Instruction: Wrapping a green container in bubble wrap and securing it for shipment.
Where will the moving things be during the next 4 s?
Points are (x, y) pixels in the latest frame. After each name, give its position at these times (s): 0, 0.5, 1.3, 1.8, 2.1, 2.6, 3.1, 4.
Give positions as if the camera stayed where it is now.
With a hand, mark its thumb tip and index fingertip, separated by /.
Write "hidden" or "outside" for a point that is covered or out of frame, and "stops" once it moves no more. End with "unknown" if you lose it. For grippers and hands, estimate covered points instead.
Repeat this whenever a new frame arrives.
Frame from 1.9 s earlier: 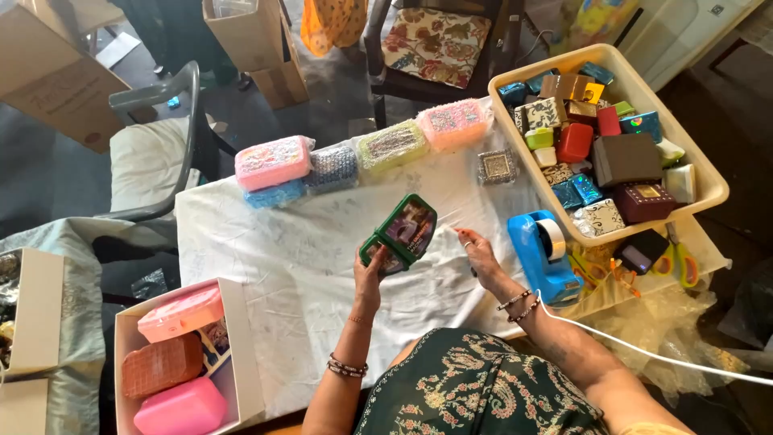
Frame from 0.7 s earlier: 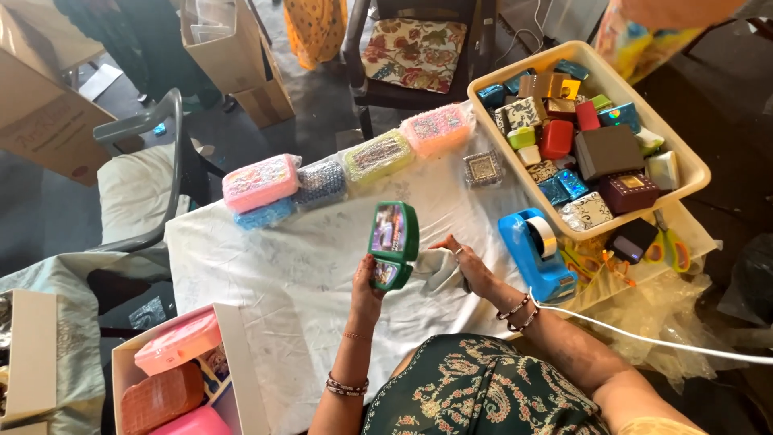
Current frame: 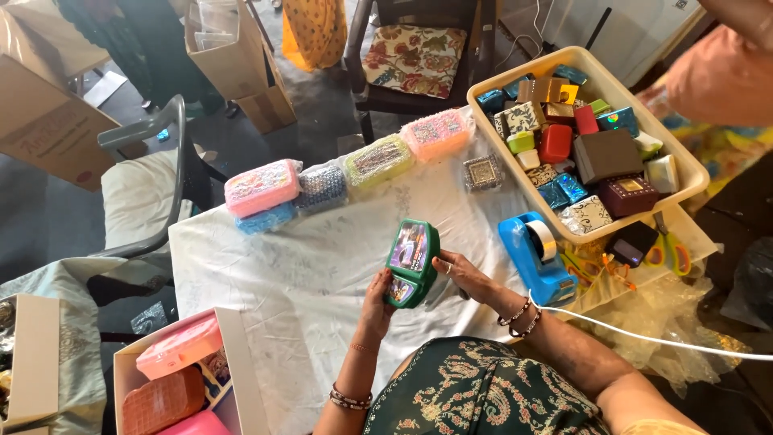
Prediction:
green container with picture lid: (411, 262) (409, 261) (419, 307) (426, 291) (423, 307) (428, 291) (423, 307) (424, 303)
white wiping cloth: (442, 288) (442, 288) (410, 278) (419, 275) (426, 252) (419, 241) (425, 266) (402, 294)
left hand: (386, 272)/(395, 268) (385, 272)/(389, 267) (411, 296)/(409, 292) (410, 301)/(407, 296) (413, 297)/(409, 287) (413, 296)/(409, 285) (414, 298)/(410, 288) (412, 305)/(410, 292)
right hand: (436, 259)/(425, 250) (437, 258)/(425, 258) (419, 293)/(407, 270) (407, 314)/(396, 284) (415, 282)/(406, 262) (430, 248)/(431, 240) (418, 276)/(412, 264) (418, 301)/(405, 280)

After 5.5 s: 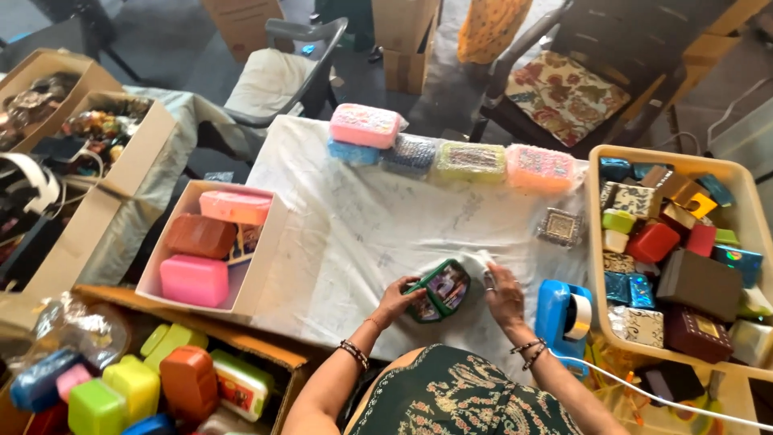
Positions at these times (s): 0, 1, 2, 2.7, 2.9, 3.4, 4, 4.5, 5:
green container with picture lid: (437, 291) (418, 253) stops
hot pink plastic box: hidden (196, 277) (198, 282) (39, 368) (68, 349) (67, 325) stops
brown plastic box: (201, 236) (201, 236) (201, 236) (201, 236) (201, 236) (215, 220) (13, 341) outside outside
left hand: (424, 291)/(421, 279) (270, 249)/(251, 247) (243, 274)/(199, 256) (81, 362)/(51, 380) (129, 301)/(97, 309) (237, 226)/(187, 241) (66, 346)/(57, 387) (208, 215)/(200, 209) (260, 220)/(250, 201)
right hand: (485, 280)/(488, 264) (485, 289)/(489, 273) (491, 289)/(496, 276) (495, 287)/(499, 273) (495, 289)/(499, 275) (494, 286)/(498, 273) stops

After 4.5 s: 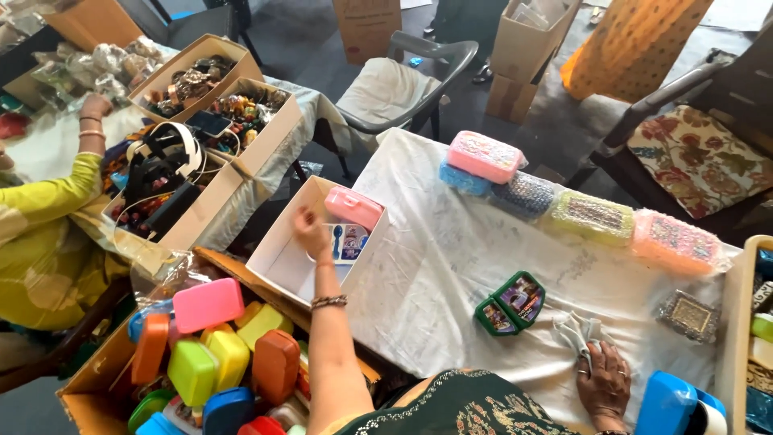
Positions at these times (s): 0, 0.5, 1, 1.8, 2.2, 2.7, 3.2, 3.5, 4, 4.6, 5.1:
white wiping cloth: (579, 332) (578, 332) (578, 330) (573, 331) (575, 329) (576, 329) (572, 327) (567, 329) (565, 325) stops
light pink plastic box: (354, 207) (345, 217) (159, 304) (160, 364) stops
blue and white lunch box: (342, 243) (342, 243) (342, 243) (331, 244) (334, 234) (146, 309) (119, 385) stops
open white cardboard box: (318, 244) (318, 244) (318, 244) (318, 244) (318, 244) (318, 244) (318, 244) (318, 244) (318, 244) (318, 235) (276, 189)
left hand: (313, 212)/(307, 204) (354, 226)/(350, 206) (157, 312)/(154, 330) (338, 246)/(301, 249) (327, 228)/(293, 222) (140, 324)/(141, 346) (177, 328)/(161, 359) (258, 242)/(223, 250) (497, 323)/(503, 297) (349, 276)/(343, 271) (323, 242)/(323, 248)
right hand: (582, 357)/(589, 343) (583, 357)/(590, 342) (582, 353)/(590, 339) (578, 353)/(586, 339) (579, 351)/(588, 338) (581, 351)/(589, 338) (577, 350)/(585, 337) (574, 351)/(581, 339) (570, 346)/(578, 335) stops

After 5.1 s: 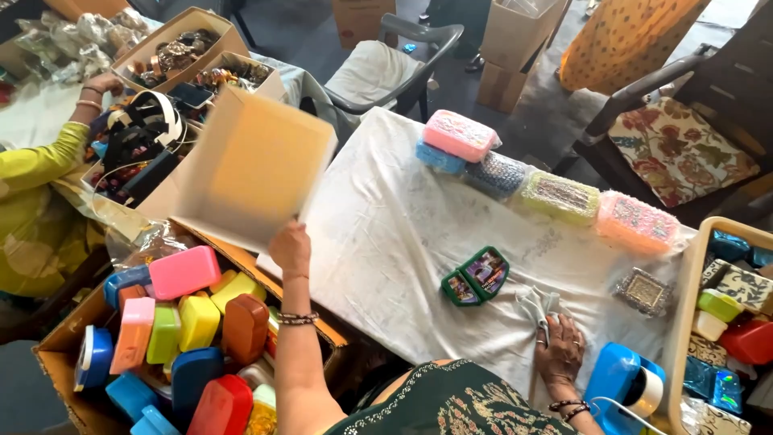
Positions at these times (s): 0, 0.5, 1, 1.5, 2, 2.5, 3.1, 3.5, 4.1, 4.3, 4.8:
green container with picture lid: (477, 277) (477, 277) (477, 277) (482, 280) (476, 304) (478, 295) (475, 302) (478, 306) (489, 311) (492, 315) (492, 323)
white wiping cloth: (537, 307) (538, 308) (534, 305) (531, 308) (537, 307) (446, 292) (520, 289) (526, 315) (542, 330) stops
open white cardboard box: (254, 169) (297, 222) stops
left hand: (302, 224)/(302, 231) (327, 263)/(324, 260) (356, 242)/(331, 221) (475, 313)/(473, 270) (466, 338)/(455, 286) (460, 337)/(455, 323) (463, 336)/(453, 284) (461, 338)/(457, 287) (464, 336)/(473, 291) (475, 339)/(480, 294) (490, 363)/(498, 364)
right hand: (540, 328)/(549, 316) (540, 327)/(549, 315) (540, 329)/(548, 315) (536, 328)/(545, 317) (540, 317)/(546, 308) (458, 314)/(458, 288) (526, 303)/(533, 288) (518, 339)/(526, 319) (520, 364)/(537, 344) (526, 401)/(532, 387) outside

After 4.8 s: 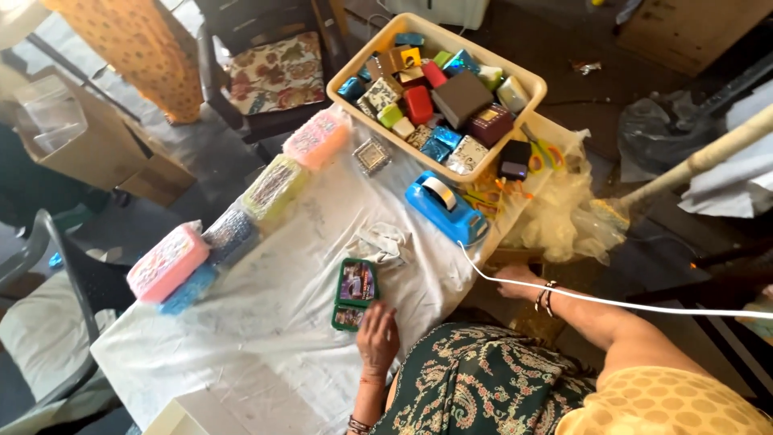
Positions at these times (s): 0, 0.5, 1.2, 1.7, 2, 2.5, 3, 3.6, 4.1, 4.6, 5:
piece of clear bubble wrap: hidden hidden hidden hidden hidden hidden (597, 216) (588, 207) (539, 256) (565, 234) (568, 245)
left hand: (391, 318)/(392, 310) (402, 322)/(403, 320) (406, 320)/(409, 321) (416, 316)/(409, 317) (433, 305)/(422, 297) (445, 304)/(435, 291) (442, 306)/(431, 289) (447, 275)/(446, 264) (521, 281)/(523, 267) (569, 259)/(562, 245) (573, 243)/(558, 234)
right hand: (495, 287)/(499, 282) (526, 286)/(526, 283) (563, 191)/(577, 183) (554, 204)/(564, 200) (613, 189)/(622, 190) (555, 226)/(581, 225) (607, 182)/(607, 177) (591, 189)/(599, 185) (558, 234)/(555, 237) (567, 236)/(557, 243) (560, 268)/(559, 263)

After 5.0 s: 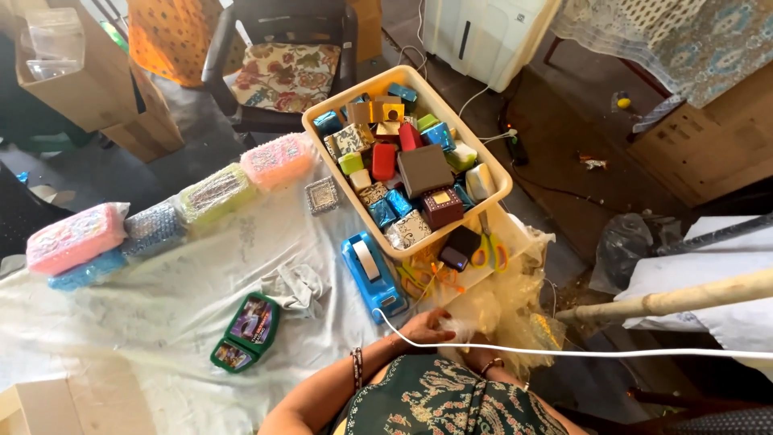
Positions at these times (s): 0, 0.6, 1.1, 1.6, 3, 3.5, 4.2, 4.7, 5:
piece of clear bubble wrap: (464, 331) (462, 331) (353, 333) (225, 305) (236, 339) (234, 323) (257, 340) (229, 316) (260, 320)
left hand: (452, 334)/(448, 319) (444, 331)/(447, 331) (327, 336)/(317, 320) (206, 325)/(216, 309) (236, 344)/(237, 318) (194, 334)/(188, 308) (218, 376)/(220, 307) (206, 317)/(208, 303) (228, 329)/(220, 309)
right hand: (457, 348)/(460, 342) (466, 319)/(478, 313) (474, 303)/(488, 311) (483, 308)/(502, 305) (239, 334)/(240, 327) (284, 288)/(281, 292) (282, 279)/(278, 282) (249, 333)/(248, 310) (292, 294)/(282, 299)

